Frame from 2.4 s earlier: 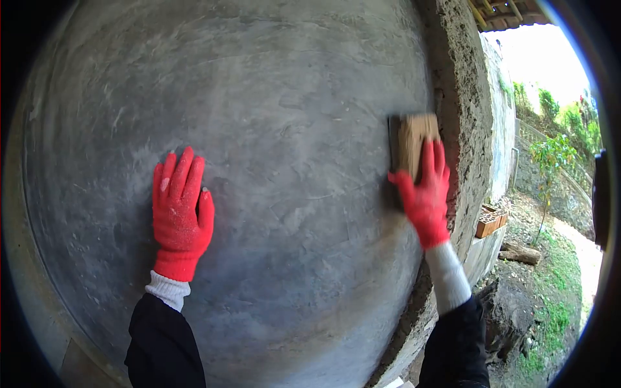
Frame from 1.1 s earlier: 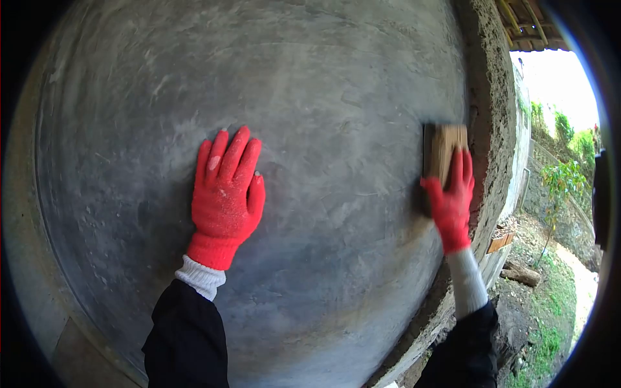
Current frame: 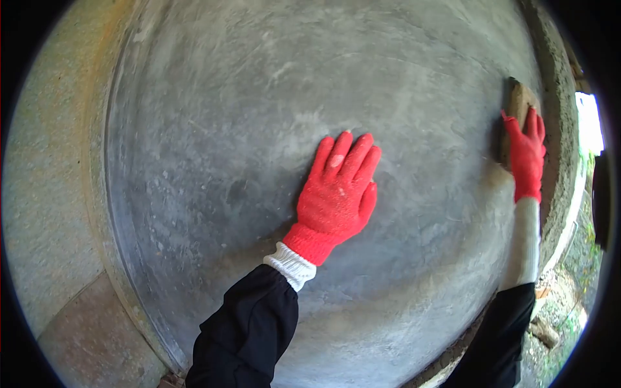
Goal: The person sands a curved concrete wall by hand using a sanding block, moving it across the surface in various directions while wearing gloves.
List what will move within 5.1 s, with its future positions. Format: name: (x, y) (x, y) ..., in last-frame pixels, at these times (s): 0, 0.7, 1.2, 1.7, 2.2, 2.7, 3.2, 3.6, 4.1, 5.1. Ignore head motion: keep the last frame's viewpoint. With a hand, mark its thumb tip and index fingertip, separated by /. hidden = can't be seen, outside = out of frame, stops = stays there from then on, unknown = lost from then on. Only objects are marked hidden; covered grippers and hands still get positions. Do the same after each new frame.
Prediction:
wooden sanding block: (519, 121) (492, 140) (474, 97) (453, 137) (411, 220) (378, 261) (411, 164) (412, 64) (389, 152) (307, 217)
left hand: (370, 180)/(376, 148) (369, 182)/(376, 149) (370, 182)/(375, 146) (365, 183)/(374, 146) (361, 181)/(365, 141) (357, 184)/(358, 140) (289, 168)/(276, 114) (243, 50)/(249, 29) (198, 83)/(202, 60) (195, 99)/(198, 78)
right hand: (510, 113)/(533, 106) (475, 141)/(507, 118) (455, 97)/(488, 76) (430, 145)/(471, 105) (383, 246)/(420, 201) (353, 281)/(386, 242) (376, 198)/(425, 150) (378, 91)/(426, 51) (338, 177)/(402, 136) (270, 239)/(308, 200)

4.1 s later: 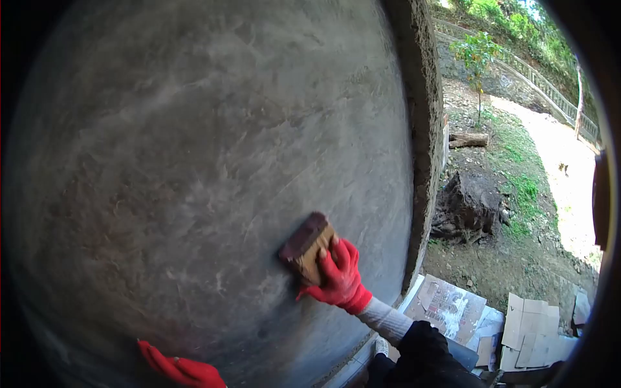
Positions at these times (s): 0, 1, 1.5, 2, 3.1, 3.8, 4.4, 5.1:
wooden sanding block: (313, 252) (298, 308) (255, 285) (179, 270) (167, 308) (137, 328) (178, 357) (192, 373)
left hand: (178, 353)/(149, 340) (180, 351)/(153, 340) (180, 375)/(152, 365) outside (206, 322)/(183, 318) (182, 334)/(136, 339) (209, 355)/(173, 361) (216, 370)/(191, 374)
right hand: (298, 288)/(319, 246) (290, 329)/(298, 310) (247, 321)/(255, 287) (184, 312)/(173, 270) (182, 344)/(155, 326) outside/(224, 378) (293, 378)/(279, 369) (292, 370)/(278, 363)

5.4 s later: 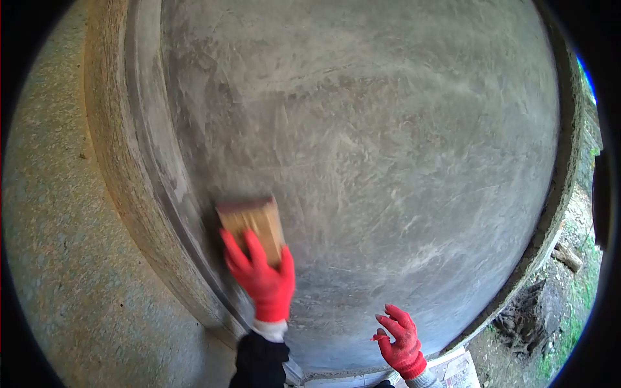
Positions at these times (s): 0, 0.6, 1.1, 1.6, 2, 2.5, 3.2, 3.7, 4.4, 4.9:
wooden sanding block: (253, 234) (267, 266) (255, 220) (245, 180) (271, 205) (310, 269) (405, 258) (447, 269) (522, 218) (517, 232)
left hand: (283, 246)/(246, 228) (294, 275)/(262, 262) (285, 232)/(246, 212) (276, 191)/(228, 165) (301, 218)/(266, 191) (332, 278)/(312, 265) (373, 303)/(365, 276) (403, 261)/(400, 235) (436, 230)/(432, 208) (437, 229)/(425, 213)
right hand: (378, 331)/(379, 317) (363, 342)/(361, 328) (370, 344)/(372, 330) (369, 348)/(370, 335) (369, 353)/(369, 340) (363, 353)/(366, 335) (390, 283)/(423, 257) (439, 286)/(458, 266) (511, 236)/(532, 213) (507, 248)/(528, 227)

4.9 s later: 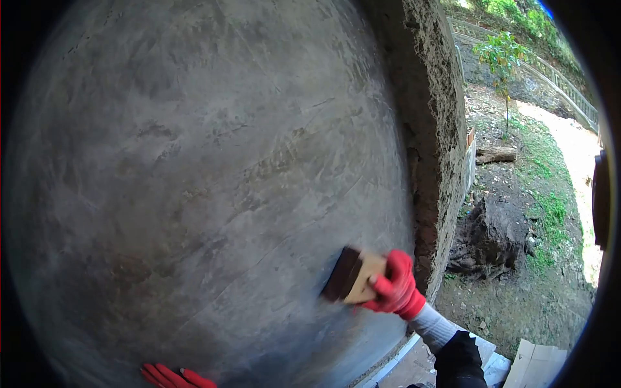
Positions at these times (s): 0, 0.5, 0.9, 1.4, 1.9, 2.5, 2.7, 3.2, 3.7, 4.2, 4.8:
wooden sanding block: (361, 277) (350, 269) (314, 348) (281, 359) (245, 374) outside (200, 318) (131, 358) (98, 369) (84, 366) (199, 335)
left hand: (185, 368)/(158, 362) (181, 368)/(153, 359) (183, 367)/(157, 359) (184, 369)/(160, 358) outside/(143, 387) outside outside unknown
right hand: (358, 298)/(371, 272) (350, 287)/(361, 259) (309, 356)/(312, 350) (282, 358)/(272, 356) (247, 375)/(230, 375) outside (194, 322)/(198, 302) (147, 368)/(123, 358) (119, 383)/(88, 369) (106, 386)/(73, 370) (192, 341)/(199, 321)

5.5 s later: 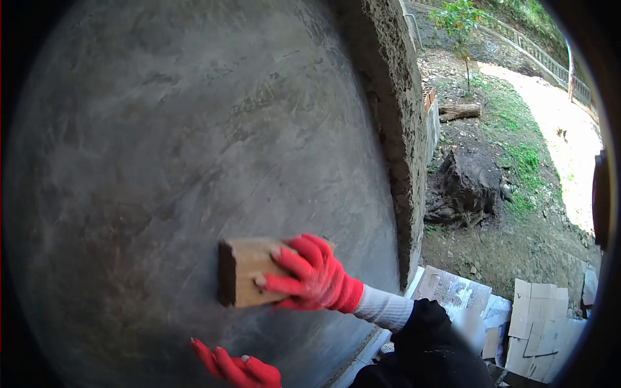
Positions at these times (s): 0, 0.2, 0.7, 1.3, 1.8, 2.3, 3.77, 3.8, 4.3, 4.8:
wooden sanding block: (267, 272) (343, 200) (339, 208) (360, 130) (351, 146) (350, 168) (343, 229) (347, 208) (347, 230) (342, 229)
left hand: (242, 358)/(216, 344) (249, 332)/(221, 321) (242, 309)/(218, 301) (245, 299)/(218, 290) stops
right hand: (277, 300)/(256, 280) (332, 235)/(355, 186) (339, 234)/(344, 197) (345, 167)/(373, 115) (344, 187)/(365, 130) (346, 203)/(361, 153) (345, 242)/(345, 219) (349, 227)/(353, 197) (349, 242)/(347, 227) (345, 248)/(344, 225)

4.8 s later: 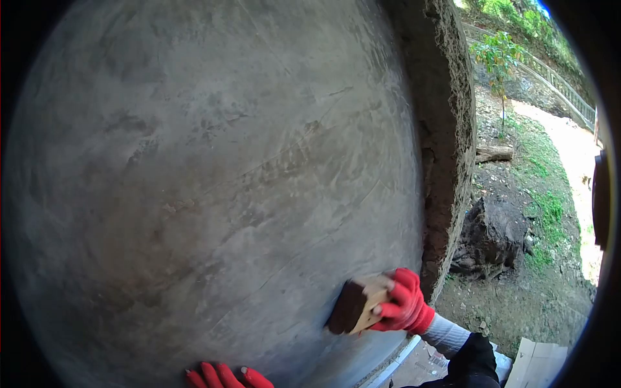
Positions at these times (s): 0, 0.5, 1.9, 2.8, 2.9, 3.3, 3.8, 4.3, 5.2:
wooden sanding block: (365, 304) (349, 325) (333, 289) (316, 272) (217, 348) (276, 316) (221, 364) outside outside
left hand: (245, 369)/(218, 359) (248, 371)/(222, 361) (252, 372)/(227, 361) outside outside outside unknown
right hand: (363, 319)/(369, 306) (350, 338)/(343, 337) (332, 315)/(337, 291) (299, 297)/(337, 251) (233, 364)/(209, 355) (258, 330)/(300, 297) (212, 367)/(228, 354) outside outside

